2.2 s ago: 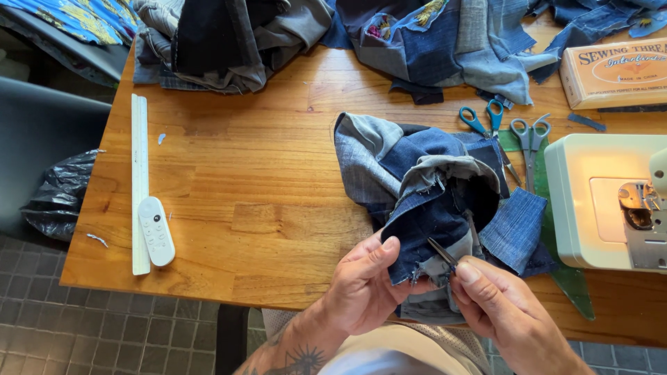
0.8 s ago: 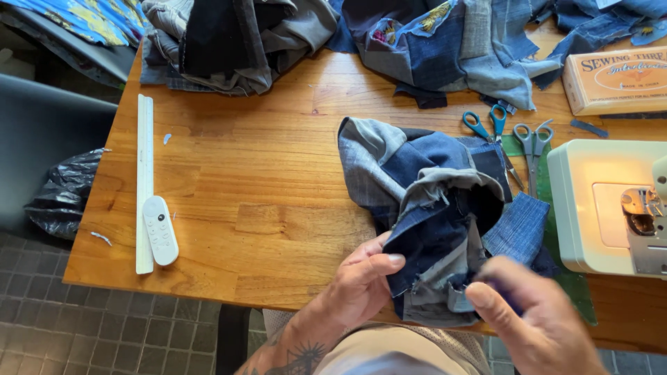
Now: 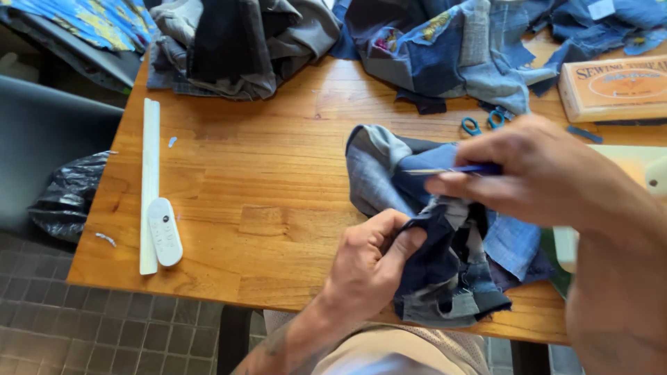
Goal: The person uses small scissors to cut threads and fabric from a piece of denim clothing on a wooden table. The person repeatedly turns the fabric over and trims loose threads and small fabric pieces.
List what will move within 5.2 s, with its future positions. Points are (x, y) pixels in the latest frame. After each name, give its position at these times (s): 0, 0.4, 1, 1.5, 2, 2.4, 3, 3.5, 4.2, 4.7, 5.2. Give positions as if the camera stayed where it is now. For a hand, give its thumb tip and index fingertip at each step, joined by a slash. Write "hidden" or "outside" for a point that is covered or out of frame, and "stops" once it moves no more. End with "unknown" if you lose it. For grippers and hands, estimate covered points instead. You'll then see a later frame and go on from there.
patchwork denim garment: (432, 224) (409, 225) (397, 220) (405, 222) (414, 223) (413, 223) (415, 222) (415, 223) (419, 219) (416, 218) (410, 223)
small blue thread snips: (459, 170) (389, 134) (453, 266) (479, 265) (472, 303) (466, 304) (468, 294) (465, 302) (466, 304) (466, 292) (483, 235)
left hand: (418, 233)/(416, 245) (371, 217)/(391, 215) (365, 247)/(386, 247) (412, 292)/(395, 223) (435, 309)/(412, 230) (437, 316)/(413, 229) (438, 316)/(422, 227) (440, 312)/(419, 223) (444, 308)/(426, 224) (442, 305)/(422, 219) (422, 274)/(378, 199)
right hand: (437, 188)/(477, 198) (390, 134)/(379, 158) (458, 284)/(458, 250) (488, 284)/(484, 243) (475, 312)/(485, 283) (464, 309)/(473, 283) (467, 297)/(479, 278) (465, 310)/(476, 286) (467, 313)/(481, 289) (466, 298)/(480, 278) (439, 259)/(473, 272)

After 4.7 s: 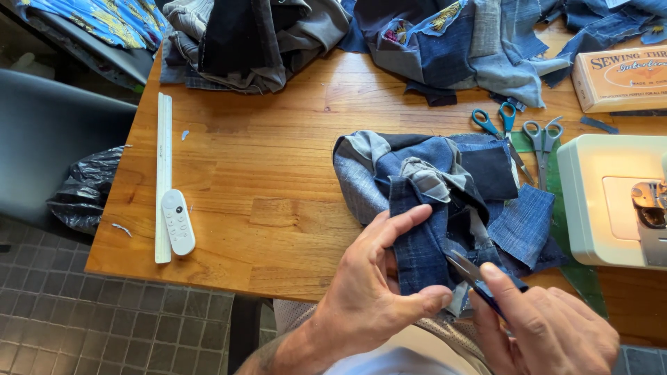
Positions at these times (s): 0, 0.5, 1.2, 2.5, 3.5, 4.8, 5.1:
patchwork denim garment: (425, 208) (418, 214) (416, 206) (398, 142) (338, 105) (333, 120) (337, 121)
small blue thread snips: (475, 281) (492, 226) (480, 204) (479, 35) (407, 59) (345, 97) (346, 97)
left hand: (451, 293)/(431, 209) (431, 263)/(387, 190) (415, 231)/(401, 254) (393, 67)/(400, 93) (307, 59)/(310, 99) (304, 87)/(329, 97) (306, 90)/(331, 94)
right hand: (475, 287)/(489, 267) (448, 250)/(482, 263) (433, 226)/(458, 243) (428, 59)/(457, 69) (409, 67)/(418, 39) (343, 106)/(346, 88) (344, 107)/(346, 90)

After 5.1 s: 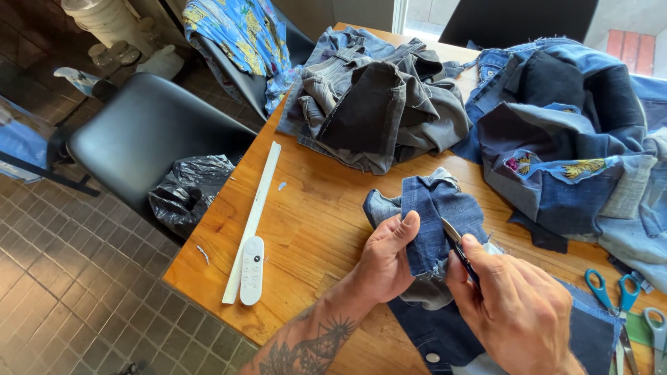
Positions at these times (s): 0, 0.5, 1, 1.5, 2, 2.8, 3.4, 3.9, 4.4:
small blue thread snips: (461, 250) (462, 255) (461, 255) (465, 258) (482, 267) (480, 269) (467, 267) stops
left hand: (416, 214)/(439, 226) (417, 217)/(437, 226) (417, 214)/(440, 219) (423, 215)/(451, 219) (427, 233)/(464, 223) (417, 238)/(448, 231) (413, 233)/(451, 225) stops
right hand: (454, 256)/(464, 245) (456, 258)/(467, 247) (457, 258)/(465, 248) (457, 253)/(470, 242) (472, 264)/(490, 248) (470, 271)/(484, 257) (465, 267)/(470, 256) (467, 271)/(474, 259) (465, 272)/(470, 263)

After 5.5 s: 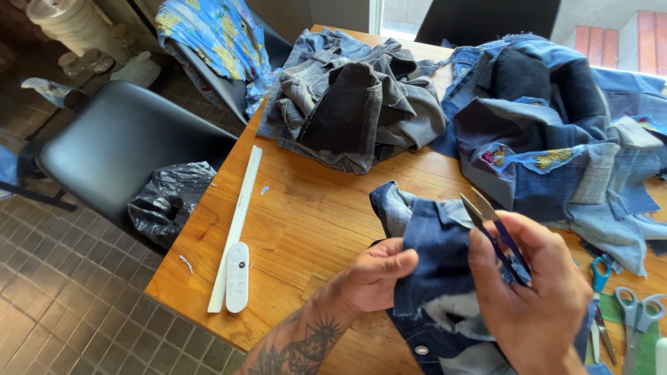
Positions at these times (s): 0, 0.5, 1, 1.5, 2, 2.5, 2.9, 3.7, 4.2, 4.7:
patchwork denim garment: (443, 271) (437, 276) (456, 291) (437, 290) (442, 289) (433, 283) (428, 276) (424, 273) (421, 270) (426, 269)
small blue thread snips: (497, 233) (471, 225) (496, 225) (499, 258) (498, 227) (475, 226) (460, 264) (446, 272) (452, 270) (448, 261)
left hand: (413, 259)/(441, 258) (431, 233)/(437, 244) (442, 262)/(408, 282) (417, 238)/(413, 243) (419, 233)/(408, 261) (409, 222)/(417, 231) (416, 235)/(418, 235) (393, 213)/(413, 200) (402, 223)/(417, 194) (415, 240)/(418, 205)
right hand: (479, 235)/(507, 215) (460, 232)/(469, 214) (479, 226)/(498, 223) (442, 265)/(471, 234) (475, 231)/(474, 249) (477, 239)/(473, 246) (453, 275)/(457, 273) (457, 295)/(452, 276) (446, 278)/(457, 247) (449, 272)/(457, 245)

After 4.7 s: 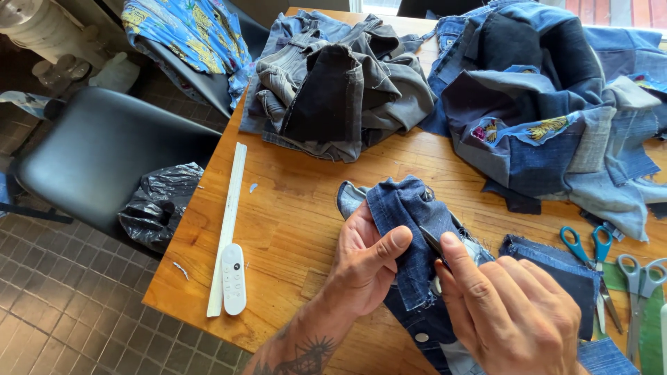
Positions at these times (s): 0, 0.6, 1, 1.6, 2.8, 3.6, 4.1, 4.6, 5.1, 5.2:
patchwork denim garment: (419, 260) (421, 260) (425, 260) (431, 265) (430, 280) (437, 288) stops
small blue thread snips: (440, 252) (442, 251) (445, 247) (480, 255) (493, 240) (468, 326) (470, 335) (467, 318) (501, 307) (507, 294)
left hand: (404, 232)/(407, 193) (409, 235)/(410, 192) (417, 243)/(412, 199) (422, 252)/(428, 226) (437, 274)/(446, 263) (434, 316)/(437, 298) (441, 326)/(442, 313) (448, 330)/(433, 329) (452, 343)/(457, 328) (449, 341)/(453, 328)
right hand: (442, 263)/(448, 235) (446, 265)/(451, 237) (450, 262)/(455, 236) (467, 253)/(484, 225) (467, 256)/(468, 258) (484, 339)/(455, 357) (477, 330)/(457, 364) (479, 326)/(472, 359) (463, 310)/(463, 309) (473, 307)/(474, 313)

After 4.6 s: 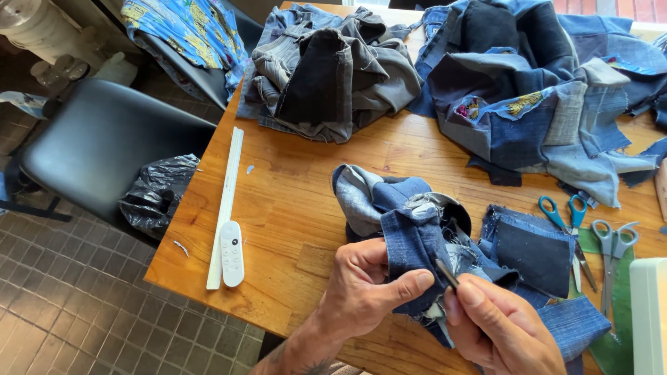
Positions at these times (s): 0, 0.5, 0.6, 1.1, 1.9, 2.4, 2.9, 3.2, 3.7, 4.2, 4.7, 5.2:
small blue thread snips: (451, 279) (481, 264) (486, 252) (488, 275) (457, 305) (453, 301) (446, 296) (445, 294) (441, 293) stops
left hand: (429, 277)/(416, 280) (432, 285)/(437, 275) (429, 283)/(434, 275) (430, 296)/(428, 297) (432, 296)/(442, 278) (429, 287)/(438, 274) (426, 285)/(436, 273) (428, 285)/(441, 271) (430, 290)/(455, 272) (431, 297)/(453, 288) (427, 297)/(450, 286) (424, 295)/(444, 289)
right hand: (462, 285)/(456, 316) (446, 269)/(446, 269) (456, 266)/(456, 272) (477, 279)/(468, 299) (460, 301)/(467, 344) (461, 302)/(470, 348) (454, 304)/(466, 346) (453, 300)/(462, 343) (450, 303)/(473, 338) (449, 306)/(471, 340) (452, 301)/(460, 344) (448, 309)/(454, 347)

